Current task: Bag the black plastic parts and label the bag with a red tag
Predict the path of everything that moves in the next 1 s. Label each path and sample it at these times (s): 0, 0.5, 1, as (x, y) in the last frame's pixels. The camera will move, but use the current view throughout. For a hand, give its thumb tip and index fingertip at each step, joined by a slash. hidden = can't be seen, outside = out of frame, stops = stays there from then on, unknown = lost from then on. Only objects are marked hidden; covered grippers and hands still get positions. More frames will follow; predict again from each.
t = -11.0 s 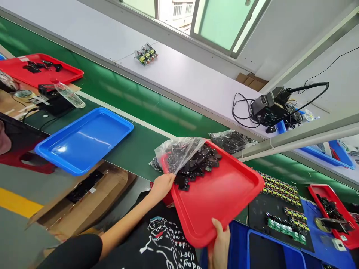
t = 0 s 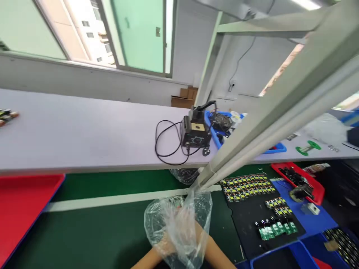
clear plastic bag for parts: (178, 226) (181, 179) (184, 202)
right hand: (176, 222)/(176, 213) (190, 200)/(186, 191) (203, 243)/(198, 234)

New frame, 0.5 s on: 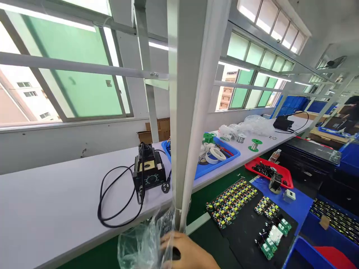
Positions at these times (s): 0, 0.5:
clear plastic bag for parts: (147, 243) outside
right hand: outside/(157, 259) outside

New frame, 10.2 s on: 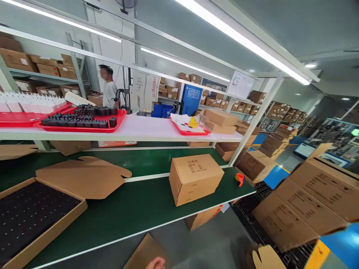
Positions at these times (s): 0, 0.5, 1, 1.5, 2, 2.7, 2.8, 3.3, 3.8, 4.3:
red tag with yellow backing: hidden hidden (201, 127) (201, 127) (201, 127) (202, 127) (204, 126) (194, 112) (182, 111) (187, 118)
white paper sheet: hidden (189, 123) (189, 123) (187, 124) (197, 115) (198, 114) (197, 114) (197, 114) (182, 122) (191, 117)
crumpled clear plastic wrapper: hidden (200, 124) (200, 124) (200, 124) (207, 120) (209, 123) stops
left hand: (172, 254)/(167, 263) (155, 175)/(154, 177) (186, 123)/(185, 126) (189, 133)/(188, 131) unknown

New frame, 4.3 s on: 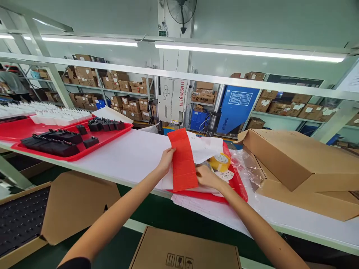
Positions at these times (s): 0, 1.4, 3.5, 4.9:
red tag with yellow backing: (182, 159) (178, 157) hidden (156, 159)
white paper sheet: (205, 149) (206, 169) stops
crumpled clear plastic wrapper: (248, 166) (245, 161) (221, 198) (221, 198)
left hand: (177, 149)/(180, 150) (171, 145)/(174, 145) unknown
right hand: (194, 175)/(195, 180) (230, 139)/(226, 139) (200, 176)/(198, 173) unknown

